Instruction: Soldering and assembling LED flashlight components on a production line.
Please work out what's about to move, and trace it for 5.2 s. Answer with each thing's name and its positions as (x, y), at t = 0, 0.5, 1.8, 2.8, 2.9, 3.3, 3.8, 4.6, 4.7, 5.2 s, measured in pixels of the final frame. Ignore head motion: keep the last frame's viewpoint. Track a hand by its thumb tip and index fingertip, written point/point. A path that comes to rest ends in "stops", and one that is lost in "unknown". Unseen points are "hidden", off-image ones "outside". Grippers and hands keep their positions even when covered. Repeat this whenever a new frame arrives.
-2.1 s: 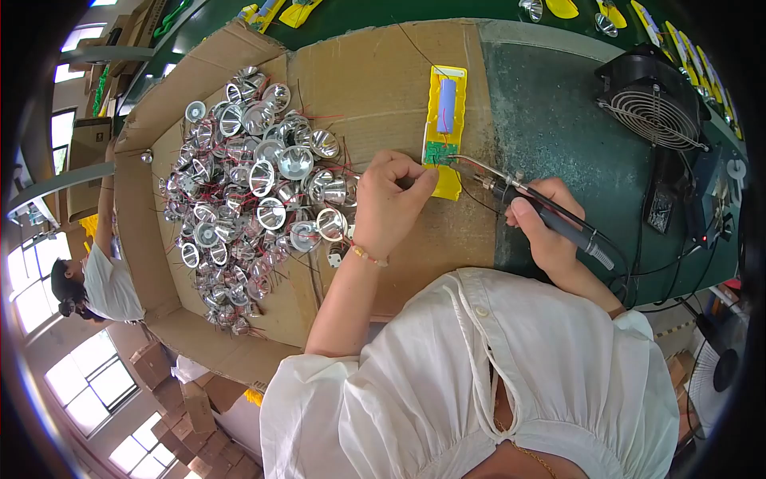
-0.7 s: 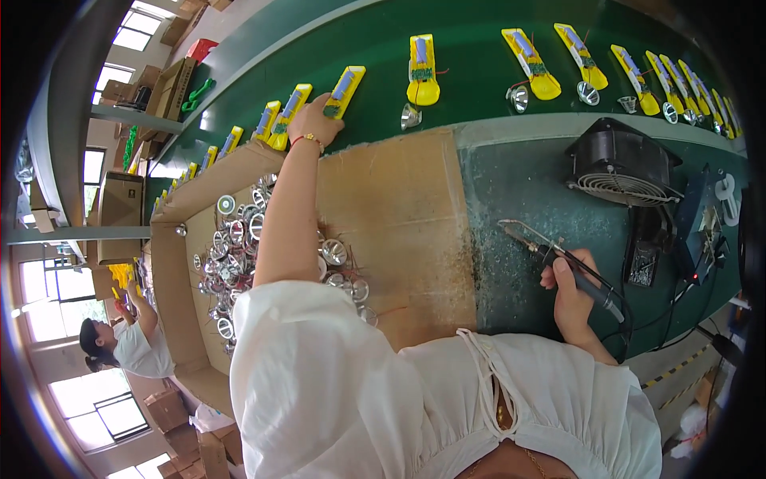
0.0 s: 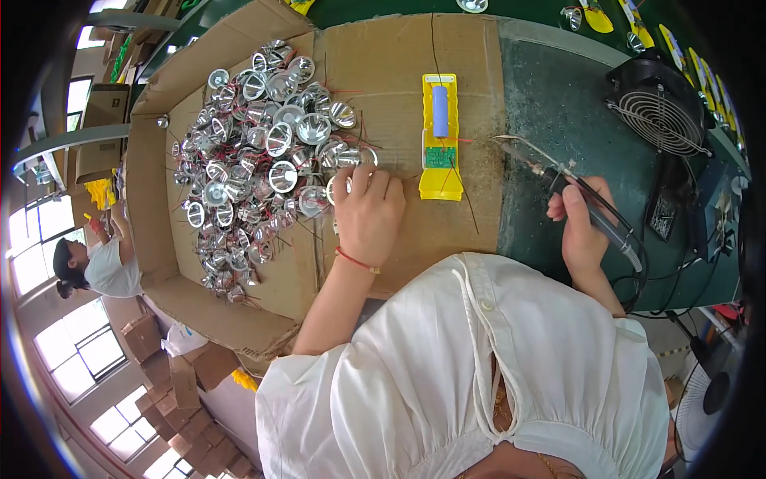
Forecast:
soldering iron: (592, 212) (543, 216) (559, 220) (541, 206) (541, 203) (569, 213) (594, 209) (600, 199) (597, 202) (583, 229)
yellow flashlight housing: (440, 137) (440, 137) (440, 137) (440, 137) (440, 137) (440, 137) (457, 81) outside stops
yellow flashlight housing: outside outside outside outside outside outside outside (437, 83) (450, 134) (450, 134)
silver LED reflector: (363, 160) hidden hidden hidden hidden hidden (455, 150) outside stops
left hand: (396, 187)/(396, 183) (427, 177)/(421, 178) (399, 180)/(400, 173) (434, 178)/(428, 184) (433, 179)/(427, 185) (432, 176)/(426, 185) (435, 118)/(423, 123) (447, 134)/(424, 94) (459, 182)/(432, 138) (383, 145)/(380, 140)
right hand: (569, 185)/(567, 183) (511, 206)/(518, 197) (536, 202)/(540, 198) (509, 190)/(513, 186) (512, 189)/(516, 185) (540, 192)/(542, 188) (572, 189)/(572, 187) (582, 178)/(584, 178) (581, 182)/(581, 181) (555, 206)/(558, 202)

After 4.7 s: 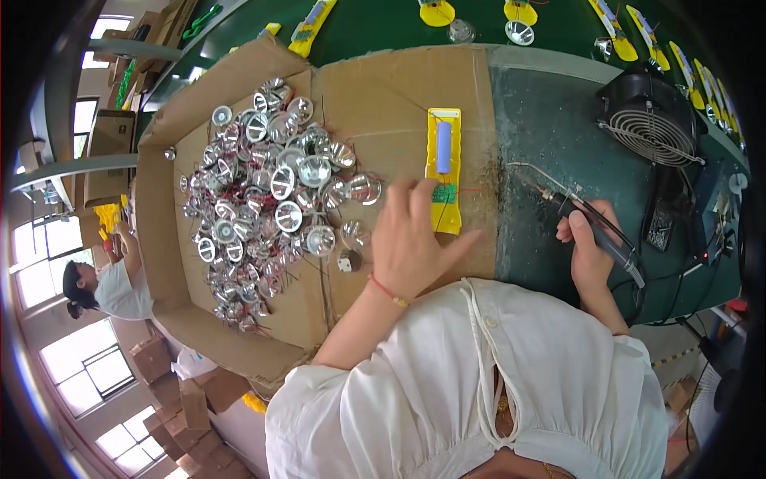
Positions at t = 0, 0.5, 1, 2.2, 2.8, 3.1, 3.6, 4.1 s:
soldering iron: (591, 229) (577, 258) (541, 247) (550, 254) (544, 250) (556, 252) (584, 245) (597, 242)
yellow flashlight housing: (444, 170) (444, 170) (444, 170) (444, 170) (444, 170) (444, 170) (455, 166) outside
yellow flashlight housing: (311, 24) (311, 24) (311, 24) (311, 24) (311, 24) (311, 24) (311, 24) (351, 10)
silver LED reflector: (364, 188) hidden hidden hidden hidden hidden (446, 251) (429, 21)
left hand: (455, 219)/(428, 179) (381, 187)/(378, 182) (430, 203)/(423, 210) (428, 210)/(427, 204) (444, 211)/(441, 210) (443, 212)/(439, 211) (452, 201)/(447, 206) (360, 32)/(339, 6)
right hand: (575, 211)/(576, 208) (549, 237)/(552, 233) (508, 232)/(515, 226) (523, 238)/(528, 231) (513, 235)/(519, 231) (527, 232)/(532, 226) (562, 225)/(564, 220) (578, 220)/(580, 218)

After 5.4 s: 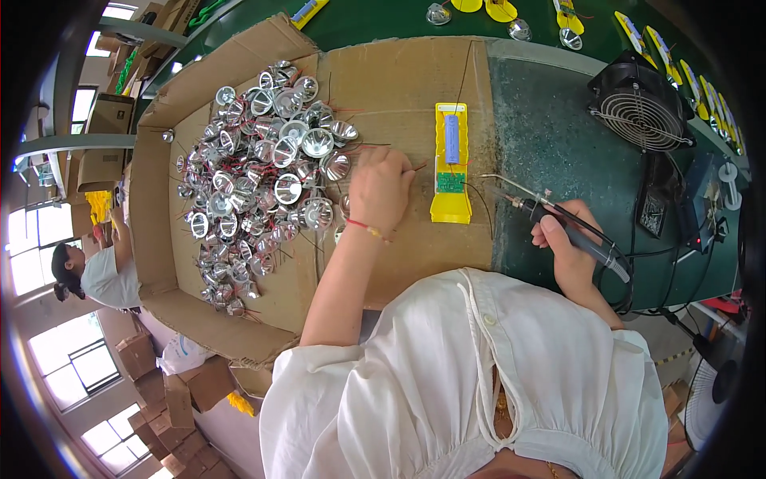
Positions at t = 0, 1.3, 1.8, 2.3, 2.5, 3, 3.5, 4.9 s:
soldering iron: (573, 235) (554, 237) (547, 234) (554, 235) (565, 234) (584, 224) (591, 225) (572, 232)
yellow flashlight housing: (451, 163) (451, 163) (451, 163) (451, 163) (451, 163) (459, 146) outside outside
yellow flashlight housing: (308, 11) (308, 11) (308, 11) (308, 11) (308, 11) (308, 11) (334, 4) (432, 153)
silver LED reflector: hidden hidden hidden hidden hidden (457, 220) (426, 5) (426, 5)
left hand: (407, 166)/(400, 163) (443, 197)/(435, 202) (444, 195)/(437, 201) (444, 194)/(436, 200) (442, 193)/(434, 201) (437, 183)/(432, 191) (332, 23)/(316, 1) (361, 139)/(358, 143)
right hand: (548, 215)/(550, 213) (533, 221)/(536, 216) (518, 219)/(523, 215) (521, 219)/(526, 213) (538, 217)/(541, 211) (562, 204)/(563, 204) (571, 200)/(572, 201) (538, 209)/(542, 211)

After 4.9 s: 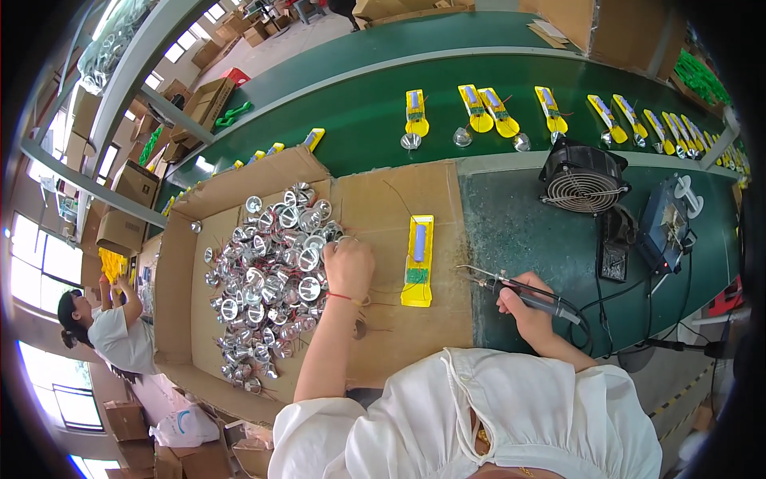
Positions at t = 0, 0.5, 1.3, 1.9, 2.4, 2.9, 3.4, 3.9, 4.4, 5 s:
soldering iron: (535, 299) (517, 296) (502, 306) (503, 302) (497, 300) (496, 298) (516, 295) (541, 293) (556, 283) (558, 279)
yellow flashlight housing: (418, 260) (418, 260) (418, 260) (418, 260) (418, 260) (418, 260) (418, 260) (424, 240) (422, 127) (422, 127)
yellow flashlight housing: (311, 141) (311, 141) (311, 141) (311, 141) (311, 141) (311, 141) (311, 141) (311, 141) (336, 140) (438, 223)
silver LED reflector: (346, 243) (365, 284) hidden hidden hidden hidden hidden hidden (404, 141) (404, 141)
left hand: (366, 250)/(364, 253) (382, 270)/(381, 268) (408, 287)/(403, 291) (409, 287)/(405, 292) (407, 286)/(404, 291) (407, 283)/(403, 291) (402, 283)/(398, 288) (410, 268)/(401, 276) (349, 142)/(332, 119) (437, 251)/(419, 210)
right hand: (504, 288)/(509, 289) (488, 286)/(493, 285) (474, 297)/(480, 294) (478, 293)/(484, 290) (470, 292)/(475, 289) (471, 289)/(475, 286) (491, 284)/(496, 283) (514, 278)/(516, 277) (531, 269)/(534, 272) (533, 261)/(534, 263)

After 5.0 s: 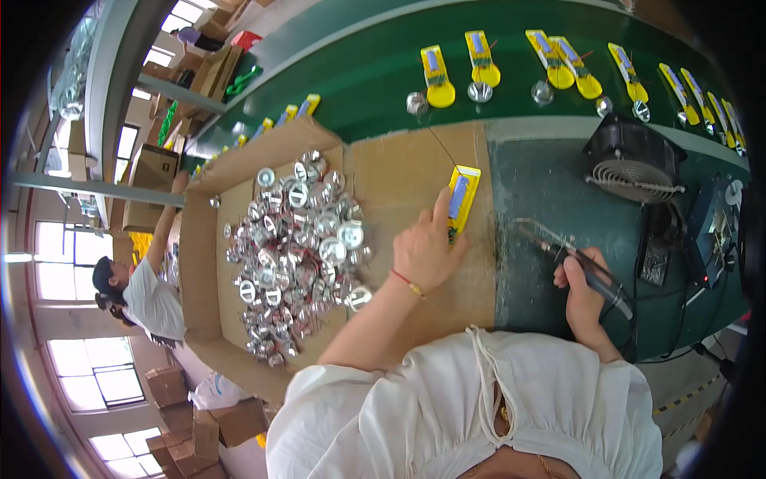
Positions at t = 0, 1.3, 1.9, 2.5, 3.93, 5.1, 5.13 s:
soldering iron: (594, 279) (545, 305) (545, 306) (559, 308) (544, 298) (550, 305) (549, 304)
yellow flashlight housing: (460, 204) (461, 240) stops
left hand: (460, 232)/(440, 184) (442, 268)/(438, 269) (450, 272)/(445, 272) (449, 271)/(443, 273) (453, 267)/(444, 273) (442, 267)/(438, 270) (443, 265)/(438, 269)
right hand: (568, 254)/(569, 255) (517, 291)/(524, 285) (515, 293)/(521, 288) (530, 289)/(534, 285) (512, 284)/(516, 281) (521, 290)/(526, 286) (519, 290)/(524, 285)

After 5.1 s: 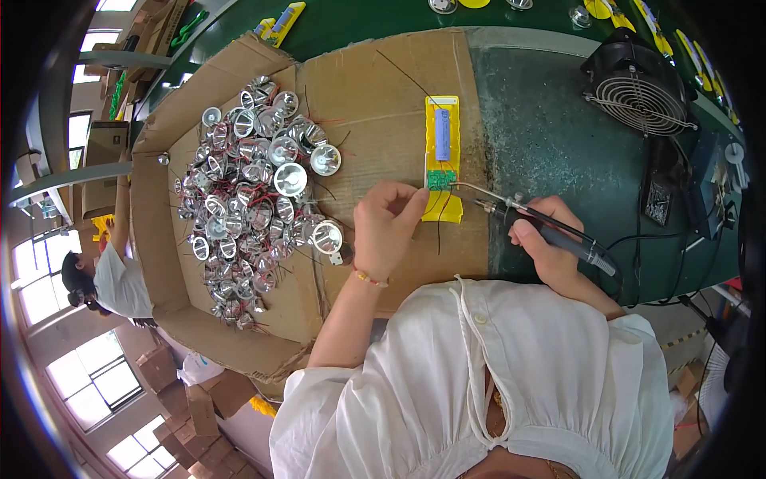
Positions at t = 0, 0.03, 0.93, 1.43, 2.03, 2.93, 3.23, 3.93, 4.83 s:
soldering iron: (554, 236) (553, 234) (550, 231) (572, 230) (593, 220) (589, 222) (577, 238) (525, 217) (540, 221)
yellow flashlight housing: (285, 23) (285, 23) (285, 23) (285, 23) (293, 24) (423, 151) stops
silver LED reflector: hidden hidden hidden hidden hidden (303, 133) (346, 173) hidden hidden
left hand: (421, 192)/(415, 197) (422, 190)/(416, 195) (425, 189)/(419, 196) (408, 178)/(401, 175) (329, 3)/outside (353, 152)/(341, 136) (363, 159)/(360, 155) (408, 180)/(402, 185) (410, 180)/(404, 182)
right hand: (519, 218)/(524, 212) (516, 217)/(522, 212) (516, 214)/(521, 209) (539, 207)/(542, 204) (566, 196)/(569, 194) (562, 200)/(563, 196) (544, 215)/(547, 212) (485, 202)/(491, 198) (505, 202)/(509, 197)

